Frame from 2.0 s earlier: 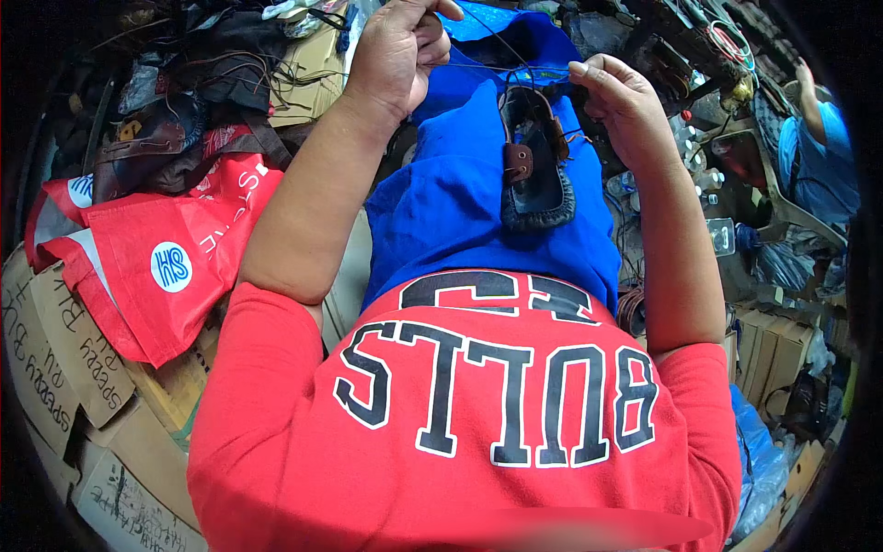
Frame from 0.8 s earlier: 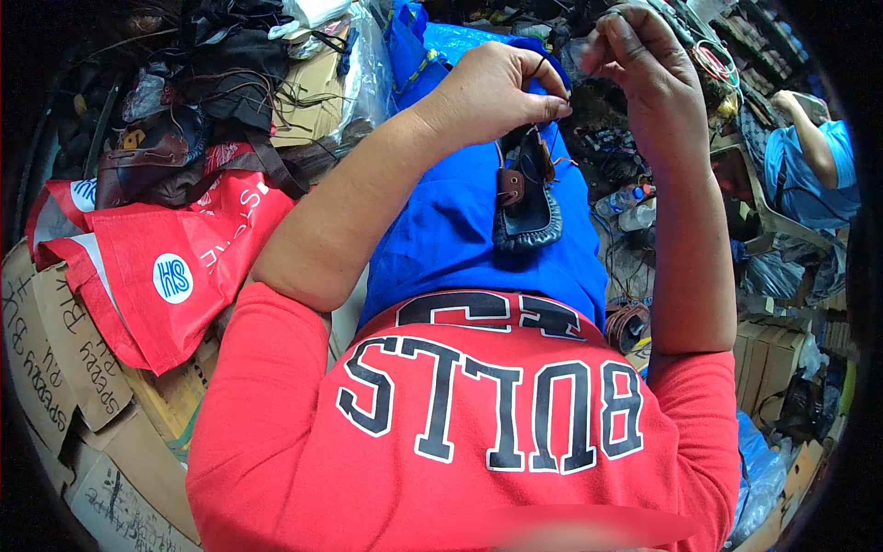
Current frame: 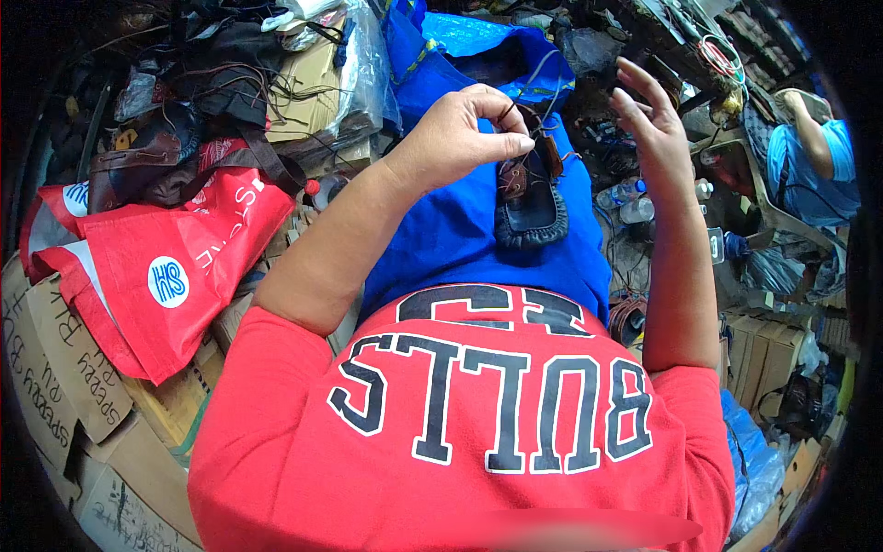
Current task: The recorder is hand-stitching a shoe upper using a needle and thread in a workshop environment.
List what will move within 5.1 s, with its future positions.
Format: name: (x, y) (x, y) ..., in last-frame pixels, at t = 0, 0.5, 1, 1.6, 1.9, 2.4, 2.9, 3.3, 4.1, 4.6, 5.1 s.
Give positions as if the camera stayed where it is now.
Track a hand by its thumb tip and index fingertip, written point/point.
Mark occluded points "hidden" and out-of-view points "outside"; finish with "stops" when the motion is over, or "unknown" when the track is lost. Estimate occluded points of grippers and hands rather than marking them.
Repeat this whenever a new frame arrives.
sewing needle: hidden (534, 148) (530, 141) (547, 140) (569, 123) (540, 155) (534, 156) (527, 150) (524, 156) stops
dark stitching thread: (535, 72) (493, 117) (482, 152) (510, 141) (518, 133) (516, 168) (496, 165) (479, 181) (481, 189) (484, 194) (487, 197)
left hand: (525, 148)/(517, 143) (524, 163)/(521, 155) (467, 103)/(476, 91) (506, 148)/(506, 144) (506, 142)/(514, 139) (516, 144)/(526, 147) (502, 129)/(514, 135) (502, 150)/(517, 138) (507, 158)/(519, 142) (513, 162)/(523, 146) (514, 164)/(524, 152)
right hand: (616, 90)/(607, 73) (545, 153)/(538, 149) (553, 152)/(543, 146) (565, 151)/(560, 144) (594, 134)/(583, 118) (570, 131)/(555, 123) (569, 142)/(555, 126) (546, 161)/(542, 151) (539, 168)/(538, 160) stops

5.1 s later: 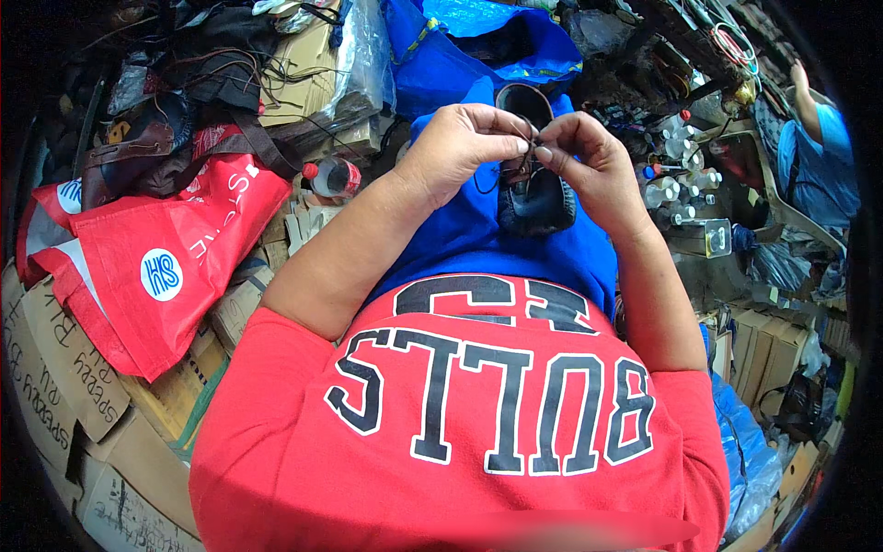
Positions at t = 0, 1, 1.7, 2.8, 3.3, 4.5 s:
sewing needle: (533, 142) (603, 112) hidden hidden hidden hidden
dark stitching thread: (491, 179) (577, 120) (648, 105) (688, 188) (693, 172) (646, 174)
left hand: (520, 146)/(530, 133) (544, 129)/(564, 116) (528, 109)/(545, 73) (534, 134)/(539, 129) (539, 85)/(538, 93) (572, 81)/(580, 94)
right hand: (541, 151)/(540, 142) (623, 104)/(626, 94) unknown

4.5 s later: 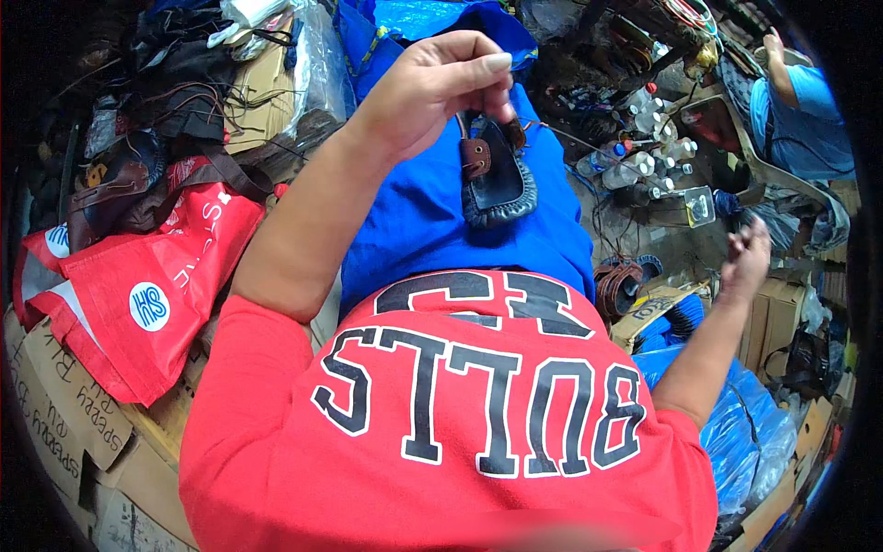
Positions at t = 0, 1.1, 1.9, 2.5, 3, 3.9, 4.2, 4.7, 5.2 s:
sewing needle: hidden (510, 117) (497, 152) (492, 161) (488, 159) hidden hidden hidden (692, 238)
dark stitching thread: (607, 149) (456, 137) (470, 159) (473, 164) (473, 163) (501, 153) (581, 127) (514, 151) (461, 144)
left hand: (505, 66)/(518, 78) (403, 119)/(415, 132) (460, 156)/(458, 149) (466, 162)/(464, 158) (465, 165)/(464, 157) (485, 183)/(483, 173) (439, 144)/(437, 138) (226, 134)/(249, 137) (293, 119)/(293, 114)
right hand: (758, 220)/(752, 215) (524, 119)/(526, 120) (574, 135)/(562, 127) (519, 180)/(513, 164) (511, 173)/(507, 160) (565, 116)/(556, 113) (784, 141)/(774, 143) (793, 254)/(786, 251) (697, 240)/(696, 240)

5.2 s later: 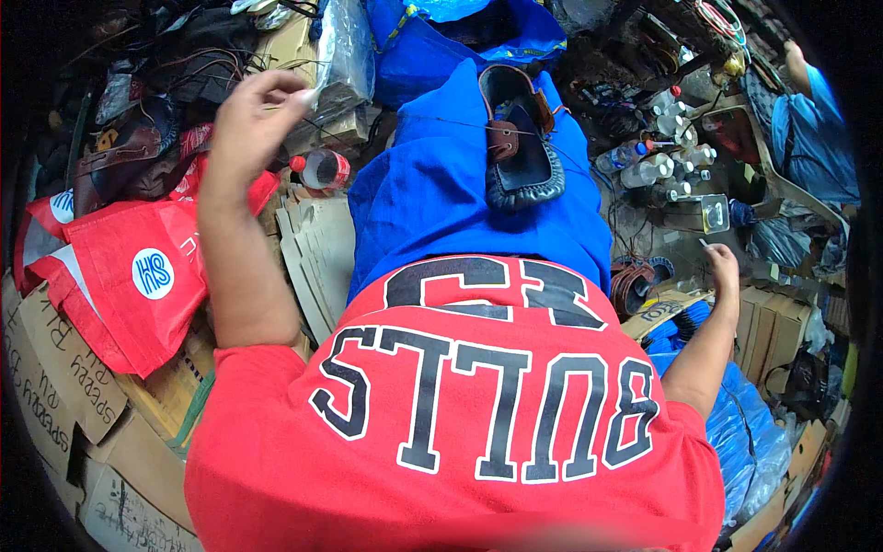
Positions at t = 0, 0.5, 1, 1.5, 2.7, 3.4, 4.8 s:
sewing needle: (705, 244) hidden hidden hidden hidden hidden (537, 158)
dark stitching thread: (483, 128) (514, 140) (550, 155) hidden (465, 133) (416, 139) (427, 123)
left hand: (314, 88)/(314, 84) (580, 116)/(529, 102) (539, 134)/(534, 132) (536, 138)/(536, 128) (423, 109)/(443, 104) (275, 36)/(284, 17) (526, 164)/(535, 155)
right hand: (709, 247)/(708, 246) (577, 170)/(578, 150) (562, 199)/(566, 192) (541, 156)/(554, 122) (585, 159)/(554, 149) (591, 165)/(552, 148) (585, 169)/(550, 152)

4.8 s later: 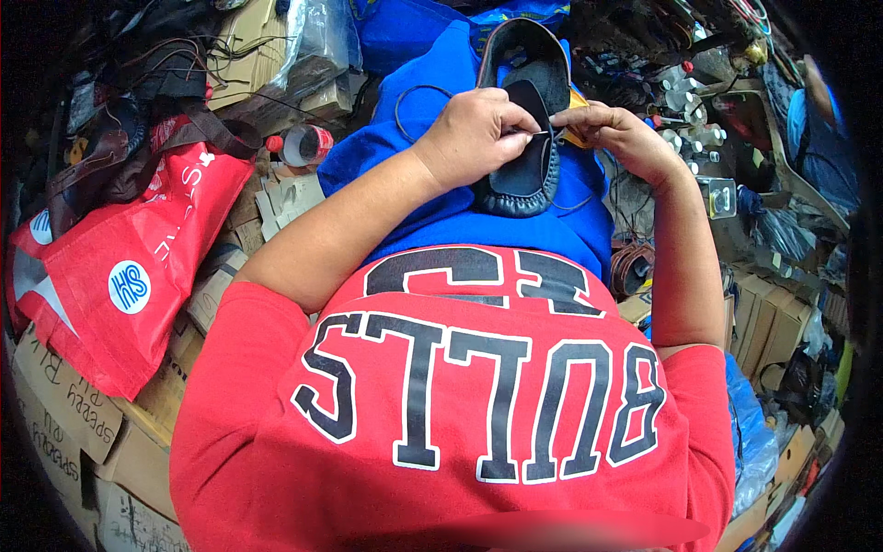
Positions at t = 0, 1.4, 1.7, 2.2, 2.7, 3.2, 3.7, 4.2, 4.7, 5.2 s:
dark stitching thread: (411, 94) (415, 108) (412, 101) (414, 100) (413, 103) (401, 104) (414, 102) (411, 106) (417, 99) (433, 94)
right hand: (591, 148)/(552, 127) (587, 141)/(557, 117) (589, 142)/(558, 116) (587, 129)/(563, 114) (587, 110)/(575, 93) (575, 134)/(558, 120) (570, 102)/(555, 85) (559, 113)/(564, 103) (580, 122)/(571, 109) (573, 126)/(565, 112)

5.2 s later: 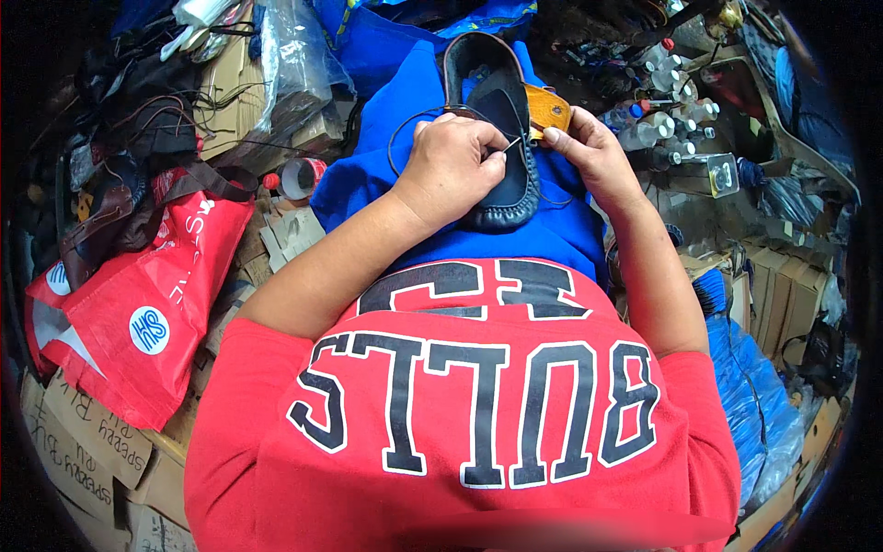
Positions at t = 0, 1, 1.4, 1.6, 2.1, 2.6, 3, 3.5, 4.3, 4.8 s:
sewing needle: (513, 144) hidden hidden (501, 138) hidden hidden hidden (539, 111) hidden hidden
dark stitching thread: (404, 123) (397, 126) (398, 126) (398, 126) (398, 125) (458, 133) (508, 143) (568, 159) (566, 188) (584, 175)
left hand: (499, 157)/(499, 150) (490, 135)/(499, 129) (503, 101)/(517, 70) (492, 146)/(481, 132) (484, 134)/(481, 129) (495, 107)/(501, 94) (492, 114)/(516, 109) (505, 109)/(517, 75) (516, 141)/(514, 132) (560, 107)/(516, 117)
right hand: (548, 131)/(539, 118) (526, 122)/(528, 105) (547, 142)/(544, 125) (531, 138)/(529, 114) (511, 141)/(513, 106) (525, 132)/(521, 113) (525, 120)/(524, 115) (550, 113)/(542, 100) (578, 142)/(571, 141) (567, 136)/(554, 135)

